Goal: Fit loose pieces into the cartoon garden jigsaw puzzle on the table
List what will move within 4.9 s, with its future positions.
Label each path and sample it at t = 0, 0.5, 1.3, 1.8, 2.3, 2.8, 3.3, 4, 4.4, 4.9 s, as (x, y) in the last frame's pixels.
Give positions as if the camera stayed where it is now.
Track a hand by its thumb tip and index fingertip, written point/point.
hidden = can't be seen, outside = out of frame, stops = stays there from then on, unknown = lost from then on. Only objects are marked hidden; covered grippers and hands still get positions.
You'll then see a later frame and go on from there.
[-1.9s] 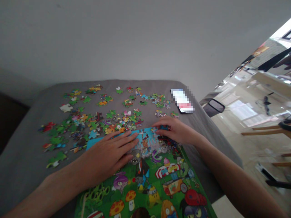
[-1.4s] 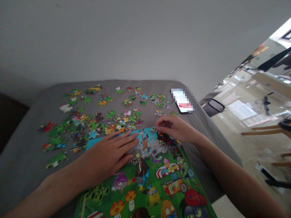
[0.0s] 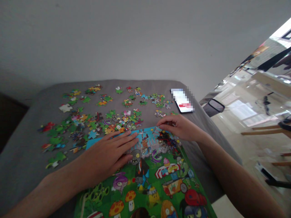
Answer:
blue and grey fence puzzle piece: (158, 128) (156, 127) (135, 147) (135, 146) (134, 147) (134, 147) (131, 148) (134, 148) stops
left hand: (132, 156)/(140, 141) (108, 134)/(123, 128) (122, 151)/(128, 152) (122, 152)/(128, 153) (123, 151)/(128, 152) (123, 152)/(127, 153) (123, 153)/(128, 153) (125, 157)/(127, 160) (129, 157)/(127, 159) (129, 157)/(125, 157)
right hand: (159, 127)/(157, 130) (160, 125)/(158, 126) (141, 146)/(137, 149) (142, 146)/(139, 147) (140, 148)/(135, 142) (145, 141)/(132, 134) (137, 147)/(127, 140) (136, 154)/(133, 144) (139, 151)/(136, 150) (140, 151)/(134, 143)

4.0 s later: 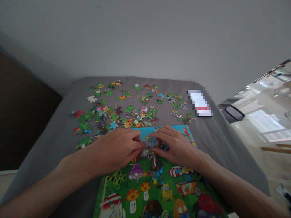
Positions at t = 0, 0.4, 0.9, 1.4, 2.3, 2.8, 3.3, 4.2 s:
left hand: (141, 150)/(142, 152) (145, 150)/(143, 152) (144, 150)/(141, 149) (143, 152)/(140, 151) (130, 116)/(136, 111) (132, 114)/(134, 112) (133, 113)/(131, 112) (152, 149)/(159, 147)
right hand: (152, 149)/(150, 139) (155, 146)/(152, 145) (155, 146)/(149, 138) (160, 131)/(154, 125) (160, 132)/(153, 124) (176, 118)/(170, 114) (179, 117)/(173, 113) (178, 118)/(171, 115)

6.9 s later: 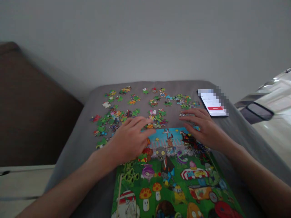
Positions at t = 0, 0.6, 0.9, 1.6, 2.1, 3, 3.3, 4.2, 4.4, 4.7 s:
left hand: (146, 135)/(154, 132) (138, 117)/(138, 110) (130, 113)/(136, 108) (141, 124)/(144, 121) (140, 121)/(142, 119) (144, 130)/(148, 124) (144, 131)/(149, 124) stops
right hand: (186, 123)/(179, 120) (184, 126)/(178, 123) (184, 126)/(177, 124) (184, 127)/(176, 124) (184, 127)/(176, 124) (192, 114)/(189, 103) (189, 116)/(185, 108) (186, 118)/(182, 110) (181, 111)/(176, 103) (169, 105)/(164, 100)

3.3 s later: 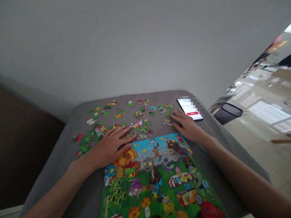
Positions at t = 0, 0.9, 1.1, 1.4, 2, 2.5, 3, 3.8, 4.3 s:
dark green puzzle piece: hidden hidden hidden (153, 113) (162, 131) (161, 135) (164, 130) (170, 124) (167, 125)
left hand: (131, 145)/(136, 136) (132, 145)/(138, 137) (132, 144)/(137, 138) (132, 146)/(137, 138) (133, 146)/(138, 138) (130, 142)/(136, 138) (127, 137)/(134, 133) stops
right hand: (172, 123)/(169, 116) (170, 126)/(166, 119) (165, 120)/(160, 113) (154, 116)/(149, 111) (159, 135)/(159, 129) (160, 133)/(160, 131) (166, 130)/(162, 129) (169, 129)/(165, 123) (168, 128)/(171, 123)

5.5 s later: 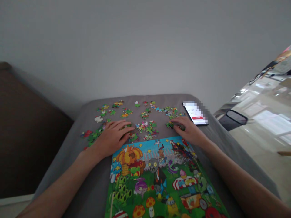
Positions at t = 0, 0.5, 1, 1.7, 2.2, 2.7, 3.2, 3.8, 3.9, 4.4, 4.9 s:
dark green puzzle piece: (170, 125) (164, 131) stops
sky blue puzzle piece: (159, 110) (159, 110) (161, 109) (161, 145) (160, 144) (161, 146) stops
left hand: (129, 133)/(134, 130) (129, 133)/(135, 127) (129, 133)/(135, 126) (129, 133)/(135, 125) (128, 134)/(135, 126) (128, 134)/(134, 127) (137, 154)/(136, 127) (136, 152)/(136, 127) (136, 152)/(135, 127) (132, 154)/(136, 130) (113, 114)/(115, 106)
right hand: (174, 126)/(169, 124) (168, 119)/(163, 118) (160, 111)/(159, 110) (162, 146)/(162, 146) (161, 146)/(159, 136) (165, 151)/(158, 147) (162, 148)/(155, 144) (167, 136)/(162, 136) (168, 135)/(163, 135) (168, 135)/(164, 135) (166, 136)/(163, 136)

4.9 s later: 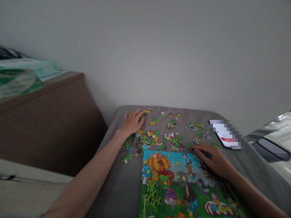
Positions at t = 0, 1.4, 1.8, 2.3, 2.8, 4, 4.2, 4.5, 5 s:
left hand: (143, 118)/(144, 112) (156, 128)/(157, 122) (127, 120)/(126, 115) (129, 121)/(128, 116) (130, 121)/(129, 117) (139, 142)/(139, 136) (140, 143)/(140, 138) (136, 136)/(138, 132) (136, 156)/(138, 141)

